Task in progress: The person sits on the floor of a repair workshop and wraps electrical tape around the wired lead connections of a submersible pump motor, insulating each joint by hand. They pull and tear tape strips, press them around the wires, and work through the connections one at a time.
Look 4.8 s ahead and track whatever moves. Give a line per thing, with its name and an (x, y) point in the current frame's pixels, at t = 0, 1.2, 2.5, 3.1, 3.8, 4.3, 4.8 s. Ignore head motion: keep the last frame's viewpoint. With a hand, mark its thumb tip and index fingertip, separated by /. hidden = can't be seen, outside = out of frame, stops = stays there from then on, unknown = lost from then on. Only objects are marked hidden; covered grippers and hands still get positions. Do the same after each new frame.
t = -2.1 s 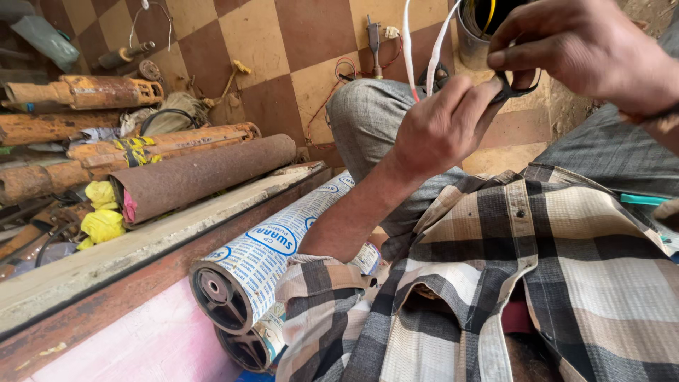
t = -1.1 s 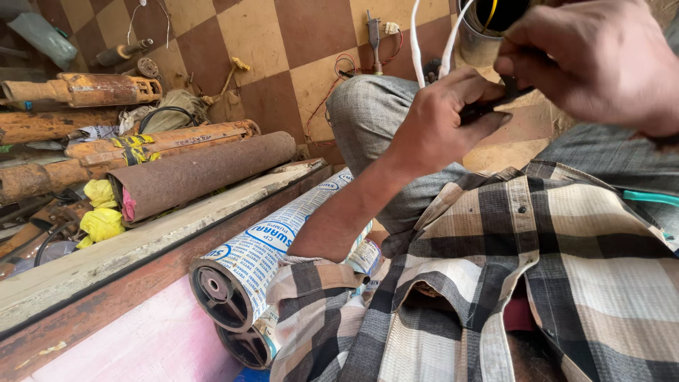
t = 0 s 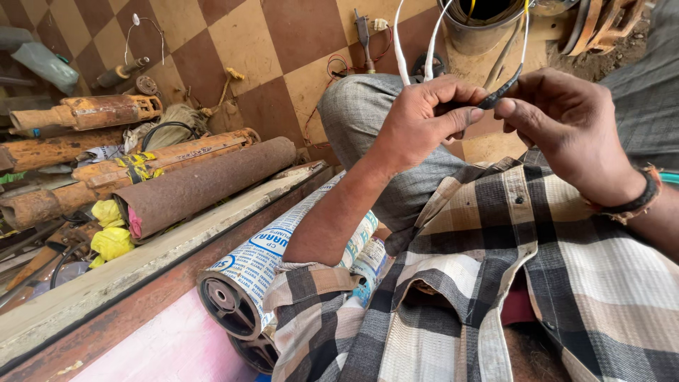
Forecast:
motor cable with spliced lead wires: (496, 94) (514, 92) (491, 91) (483, 99) (498, 74) (507, 79) (504, 89)
black tape strip: (494, 99) (518, 89) (492, 89) (501, 79) (521, 62) (514, 77) (510, 87)
left hand: (480, 114)/(486, 98) (506, 107)/(500, 89) (490, 101)/(480, 91) (499, 117)/(472, 100) (477, 92)/(467, 80) (488, 90)/(483, 81) (481, 101)/(481, 90)
right hand: (508, 112)/(506, 103) (520, 111)/(535, 77) (505, 76)/(488, 50) (504, 96)/(495, 77) (528, 62)/(528, 44) (536, 73)/(527, 59) (565, 95)/(526, 74)

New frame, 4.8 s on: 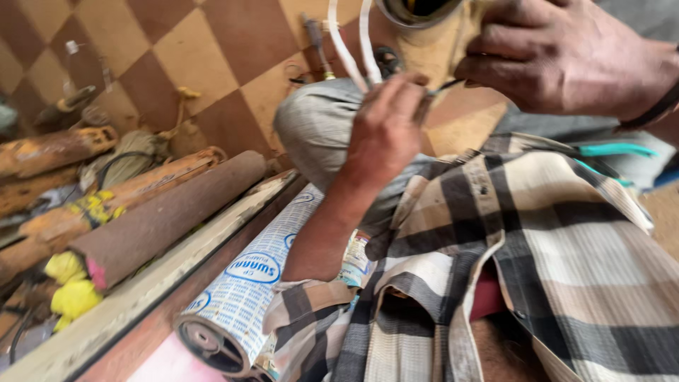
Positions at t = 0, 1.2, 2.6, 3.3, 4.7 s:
white tape roll with red core: hidden (586, 149) (511, 49) (503, 94) (445, 106)
teal-handled pliers: (603, 155) (564, 165) (498, 70) (475, 83) (475, 83)
motor cable with spliced lead wires: (448, 85) (437, 89) (419, 86) (429, 73) (433, 87)
left hand: (428, 98)/(426, 88) (407, 109)/(401, 99) (397, 101)/(389, 92) (408, 87)/(399, 84) (413, 116)/(408, 104)
right hand: (504, 85)/(465, 69) (565, 168)/(580, 146) (483, 22)/(481, 30) (481, 87)/(491, 89) (448, 129)/(443, 119)

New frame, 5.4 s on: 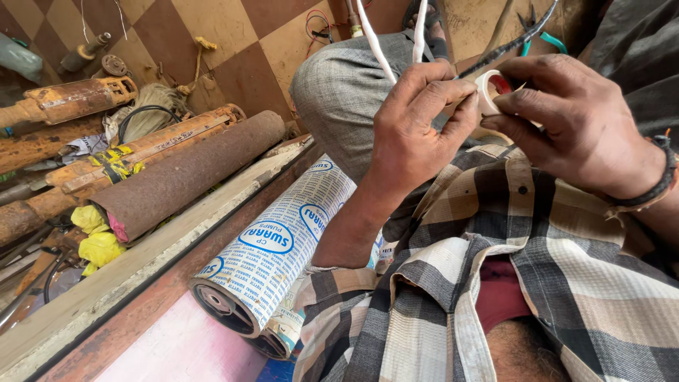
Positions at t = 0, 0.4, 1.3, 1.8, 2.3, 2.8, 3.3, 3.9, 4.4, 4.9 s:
white tape roll with red core: (491, 92) (476, 69) outside (493, 30) outside (459, 57) outside (451, 23) (499, 69) outside
motor cable with spliced lead wires: (499, 52) (493, 65) (460, 44) (471, 7) (476, 13) (483, 22) (458, 20) (489, 38) (503, 30) (490, 24)
left hand: (473, 99)/(468, 84) (462, 92)/(451, 54) (473, 57)/(470, 45) (472, 44)/(467, 11) outside/(441, 9) (480, 55)/(449, 31) (427, 4)/outside (488, 50)/(451, 36) (499, 85)/(469, 24) (454, 35)/(426, 20)
right hand: (494, 123)/(499, 98) (478, 100)/(478, 80) (480, 48)/(494, 25) (525, 22)/outside (524, 15)/outside (526, 16)/outside (526, 33)/outside (501, 42)/(484, 9) (532, 36)/(505, 1) (524, 47)/(499, 5)

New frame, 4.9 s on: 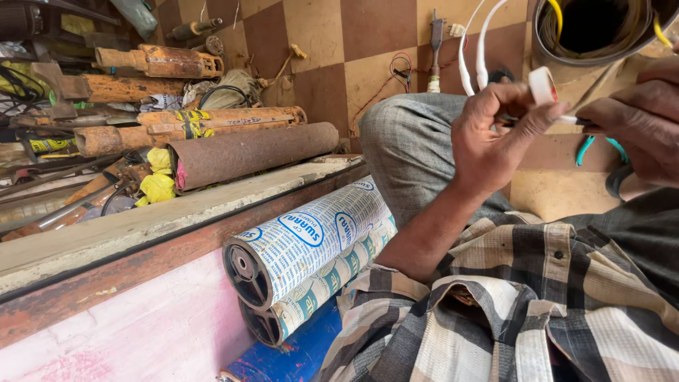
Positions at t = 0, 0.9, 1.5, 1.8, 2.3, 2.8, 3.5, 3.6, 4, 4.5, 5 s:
white tape roll with red core: (544, 89) (568, 141) (540, 95) (543, 141) (545, 88) (541, 115) (583, 140) (577, 147) (585, 121) (596, 88) (585, 115)
motor cable with spliced lead wires: (575, 121) (587, 116) (576, 120) (576, 115) (571, 110) (568, 126) (607, 114) (605, 115) (581, 109) (588, 104) (617, 87)
left hand: (547, 121)/(525, 102) (567, 171)/(554, 110) (551, 113)/(532, 91) (549, 146)/(533, 107) (556, 111)/(531, 92) (565, 133)/(539, 114) (569, 128)/(577, 111) (570, 130)/(580, 113) (578, 122)/(577, 107) (578, 123)/(574, 106) (576, 98)/(579, 90)
right hand: (596, 147)/(585, 108) (607, 151)/(594, 98) (593, 134)/(587, 100) (599, 123)/(586, 96) (613, 128)/(585, 100) (614, 140)/(584, 108) (599, 154)/(601, 123) (587, 183)/(584, 147) (610, 102)/(640, 119) (585, 115)/(591, 93) (583, 133)/(593, 110)

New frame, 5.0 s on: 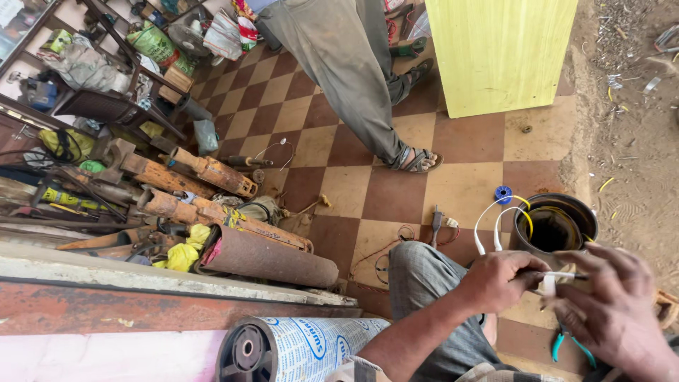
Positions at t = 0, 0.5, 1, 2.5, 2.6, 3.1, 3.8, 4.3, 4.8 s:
white tape roll with red core: (550, 284) (558, 279) (566, 273) (566, 300) (562, 304) (560, 290) (555, 303) (551, 312) (546, 295)
motor cable with spliced lead wires: (567, 276) (551, 270) (555, 294) (564, 286) (580, 285) (563, 277) (568, 283) (571, 297) (575, 304)
left hand: (541, 277)/(543, 273) (552, 292)/(549, 277) (558, 304)/(556, 293) (551, 293)/(549, 280) (548, 292)/(547, 281) (550, 293)/(546, 281) (532, 287)/(538, 276) (544, 296)/(546, 284) (546, 309)/(545, 300)
right hand: (550, 298)/(554, 282) (560, 267)/(581, 284) (562, 298)/(570, 284) (568, 280)/(580, 284) (564, 307)/(572, 295) (564, 281)/(575, 281) (586, 293)/(590, 293) (544, 328)/(552, 303) (546, 309)/(555, 297)

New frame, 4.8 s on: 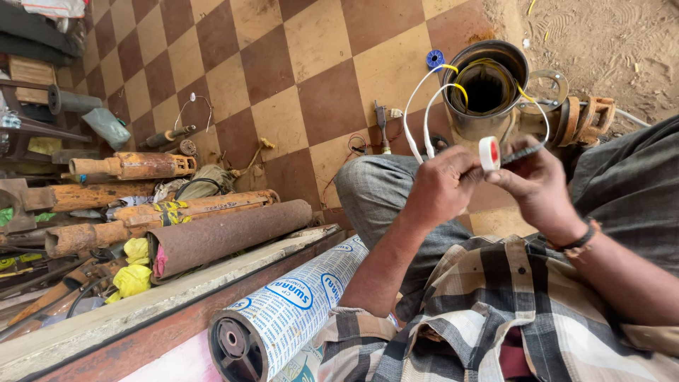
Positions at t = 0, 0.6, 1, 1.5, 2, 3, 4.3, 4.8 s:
white tape roll with red core: (489, 154) (493, 166) (503, 176) (490, 146) (490, 163) (487, 149) (492, 147) (497, 168)
right hand: (492, 169)/(498, 152) (500, 175)/(489, 150) (497, 201)/(498, 164) (499, 154)/(503, 137) (507, 176)/(490, 156) (493, 161)/(493, 137) (502, 159)/(506, 142) (514, 187)/(499, 158)

